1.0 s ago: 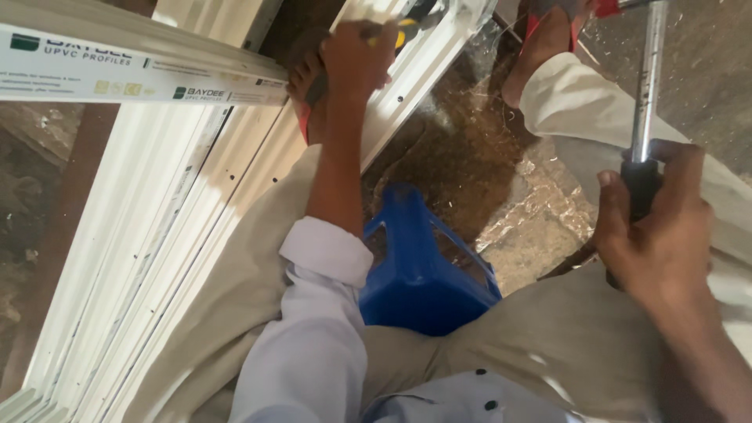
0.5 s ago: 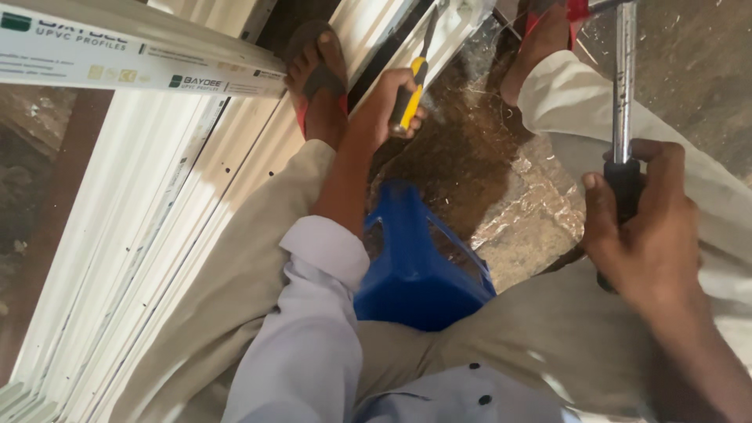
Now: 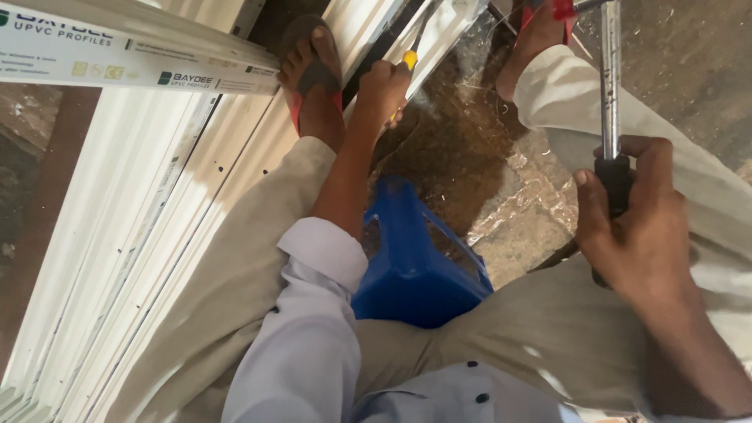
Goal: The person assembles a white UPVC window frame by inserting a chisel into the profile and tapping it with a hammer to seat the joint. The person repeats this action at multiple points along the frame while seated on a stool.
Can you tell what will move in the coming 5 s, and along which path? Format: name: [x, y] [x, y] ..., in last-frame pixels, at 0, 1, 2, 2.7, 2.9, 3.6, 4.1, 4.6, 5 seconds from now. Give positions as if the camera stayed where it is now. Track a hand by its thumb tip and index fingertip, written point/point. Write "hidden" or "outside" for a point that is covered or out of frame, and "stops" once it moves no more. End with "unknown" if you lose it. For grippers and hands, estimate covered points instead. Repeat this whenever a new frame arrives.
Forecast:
yellow-handled chisel: [409, 60] [409, 59] [391, 28] [399, 64] [399, 64] [410, 57] [403, 43] [406, 48] [395, 88]
steel hammer with black grip: [611, 132] [611, 133] [587, 142] [628, 131] [617, 128] [607, 131] [594, 126] [611, 117] [629, 105]
left hand: [407, 62]/[404, 80] [405, 64]/[398, 86] [404, 31]/[375, 36] [406, 56]/[391, 85] [403, 58]/[393, 97] [416, 52]/[402, 88] [404, 48]/[386, 53] [416, 45]/[397, 71] [394, 74]/[396, 109]
right hand: [586, 177]/[619, 157] [585, 181]/[621, 162] [568, 188]/[603, 174] [595, 166]/[637, 144] [591, 168]/[631, 145] [580, 170]/[618, 149] [572, 166]/[605, 144] [582, 158]/[619, 139] [597, 143]/[638, 119]

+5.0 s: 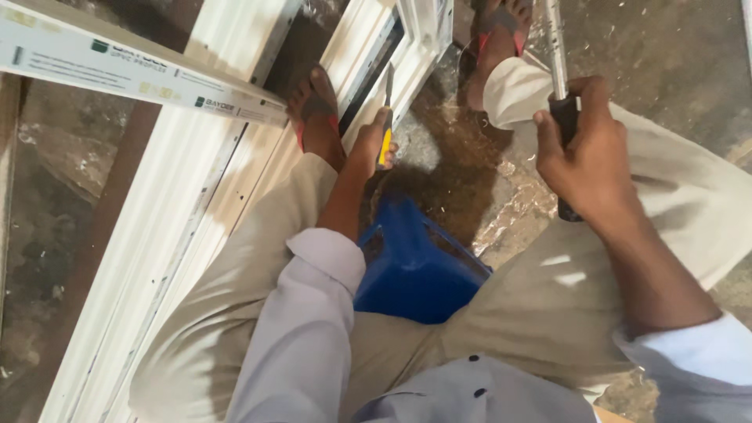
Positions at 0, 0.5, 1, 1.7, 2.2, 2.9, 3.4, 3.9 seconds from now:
yellow-handled chisel: [387, 118] [378, 129] [438, 130] [463, 158] [476, 165] [612, 182] outside outside
steel hammer with black grip: [559, 82] [527, 38] [570, 20] [494, 89] [497, 81] [676, 99] outside hidden
blue plastic stool: [411, 266] [411, 266] [411, 266] [411, 266] [411, 266] [411, 266] [411, 266] [437, 275]
left hand: [384, 106]/[390, 136] [372, 110]/[382, 137] [435, 119]/[437, 154] [468, 165]/[464, 190] [487, 185]/[480, 193] [271, 312]/[268, 301] [346, 295]/[342, 297] [321, 289]/[322, 291]
right hand: [543, 117]/[570, 92] [511, 94]/[550, 44] [525, 90]/[553, 70] [463, 151]/[477, 118] [474, 137]/[486, 102] [623, 133]/[644, 98] outside outside

